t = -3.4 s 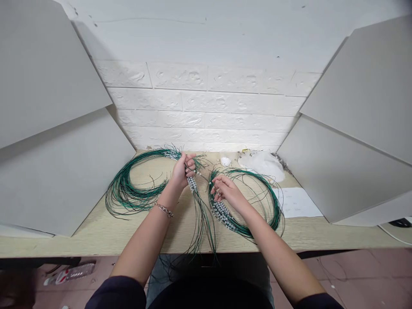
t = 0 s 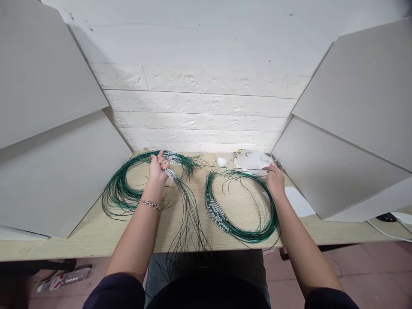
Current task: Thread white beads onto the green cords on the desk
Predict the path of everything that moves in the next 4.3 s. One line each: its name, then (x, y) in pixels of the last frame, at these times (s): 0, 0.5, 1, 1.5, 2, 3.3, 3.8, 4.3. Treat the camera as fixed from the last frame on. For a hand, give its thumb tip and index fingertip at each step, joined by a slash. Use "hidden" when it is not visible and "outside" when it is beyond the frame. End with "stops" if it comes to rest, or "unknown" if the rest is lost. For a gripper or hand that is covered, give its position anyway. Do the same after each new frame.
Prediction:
green cord strand with white beads: (212, 167) (213, 168) (208, 169) (210, 170) (213, 170) (219, 189) (235, 205) hidden
left hand: (154, 153)/(162, 152) (155, 154)/(163, 152) (157, 153)/(164, 152) (160, 152)/(167, 152) (160, 153)/(168, 153) (159, 154)/(166, 154) (160, 154)/(165, 155) (164, 153)/(169, 155)
right hand: (274, 164)/(262, 171) (270, 165)/(262, 172) (248, 169)/(246, 169) (256, 165)/(252, 166) (274, 163)/(265, 164) (300, 161)/(283, 154) unknown

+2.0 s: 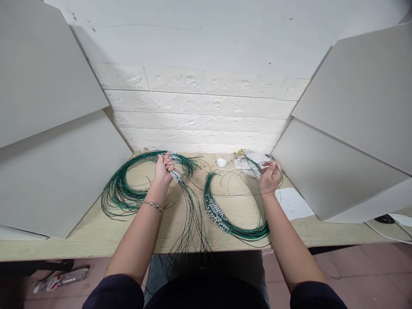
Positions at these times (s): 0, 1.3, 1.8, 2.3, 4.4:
bunch of green cords with white beads: (177, 178) (176, 178) (175, 177) (175, 179) (198, 202)
green cord strand with white beads: (212, 170) (219, 190) (234, 206) hidden hidden
left hand: (160, 153)/(168, 153) (159, 154)/(166, 154) (159, 154)/(165, 155) (164, 154)/(169, 155) (213, 176)/(216, 183)
right hand: (274, 164)/(264, 164) (300, 162)/(283, 155) unknown

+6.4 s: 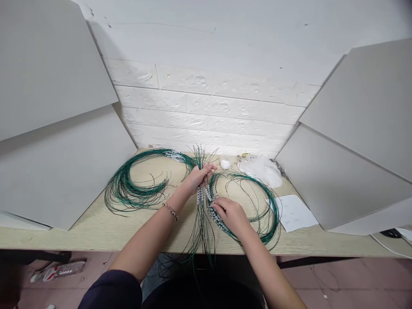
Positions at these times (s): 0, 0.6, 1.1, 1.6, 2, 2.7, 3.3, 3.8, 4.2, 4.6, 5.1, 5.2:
bunch of green cords with white beads: (200, 197) (200, 196) (201, 196) (201, 196) (201, 196) (201, 195) (201, 195) (201, 194) (188, 180) (171, 173) stops
green cord strand with white beads: (209, 196) (211, 191) (212, 191) (212, 190) (213, 190) (214, 191) (214, 192) (213, 186) (200, 174) (213, 175) (211, 191) (210, 191)
left hand: (213, 164)/(215, 170) (207, 160)/(210, 171) (209, 161)/(212, 171) (209, 161)/(213, 169) (209, 161)/(213, 168) (208, 161)/(213, 168) (208, 160)/(213, 168) (204, 158)/(211, 166) (178, 149)/(183, 153) (159, 145)/(162, 149) stops
right hand: (214, 205)/(213, 207) (218, 203)/(214, 203) (219, 202)/(215, 202) (220, 202)/(215, 203) (220, 202)/(216, 203) (221, 202)/(219, 202) (221, 203)/(218, 203) (224, 201)/(223, 196) (262, 190)/(258, 192) (291, 186)/(278, 189) (318, 200)/(309, 193) (309, 189)/(308, 182)

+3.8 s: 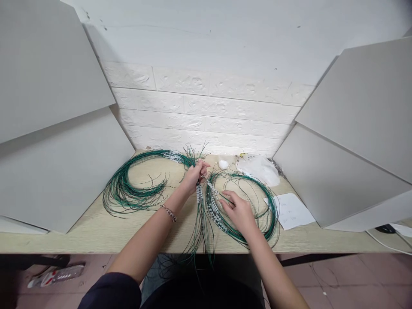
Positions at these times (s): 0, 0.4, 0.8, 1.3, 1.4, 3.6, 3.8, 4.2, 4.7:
bunch of green cords with white beads: (200, 194) (187, 180) (170, 174) (170, 173) (169, 173) (171, 174) (172, 175) (177, 182) (184, 188)
green cord strand with white beads: (211, 186) (198, 174) (211, 175) (209, 191) (208, 191) (201, 222) (202, 223) hidden hidden
left hand: (202, 159)/(209, 166) (176, 150)/(181, 154) (157, 147)/(160, 150) (155, 147)/(159, 148) (155, 147)/(159, 149) (159, 150)/(165, 145) (162, 149)/(168, 145) (178, 152)/(184, 150) (190, 157)/(195, 159)
right hand: (222, 201)/(222, 196) (259, 189)/(256, 192) (288, 184)/(275, 188) (314, 198)/(305, 192) (305, 188)/(304, 180) (248, 284)/(233, 291) (253, 287)/(256, 299) (229, 217)/(229, 218) (230, 203)/(229, 208)

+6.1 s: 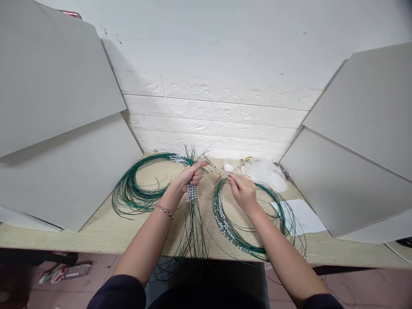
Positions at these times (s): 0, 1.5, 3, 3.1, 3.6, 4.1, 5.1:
green cord strand with white beads: (219, 170) (215, 176) (215, 177) (215, 178) (215, 177) (208, 183) (213, 184)
left hand: (202, 162)/(208, 165) (204, 163)/(207, 166) (204, 163)/(207, 166) (204, 163)/(207, 165) (203, 162)/(205, 166) (199, 156)/(202, 165) (185, 147)/(188, 163)
right hand: (229, 179)/(224, 174) (222, 186)/(219, 180) (221, 183)/(221, 186) (221, 183)/(221, 186) (221, 183)/(220, 186) (216, 191)/(211, 191) (229, 193)/(231, 199)

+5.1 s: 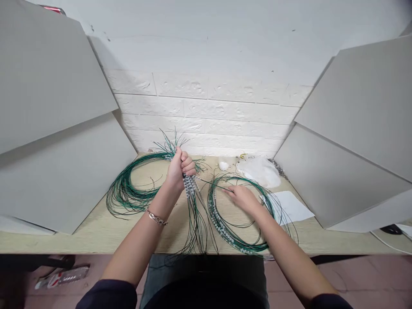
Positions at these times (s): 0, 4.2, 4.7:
bunch of green cords with white beads: (190, 186) (130, 210) (176, 222)
green cord strand with white beads: (207, 182) (174, 231) (192, 225)
left hand: (178, 146)/(182, 161) (102, 136)/(105, 167) (159, 156)/(166, 179)
right hand: (224, 190)/(226, 196) outside (189, 246)/(186, 250)

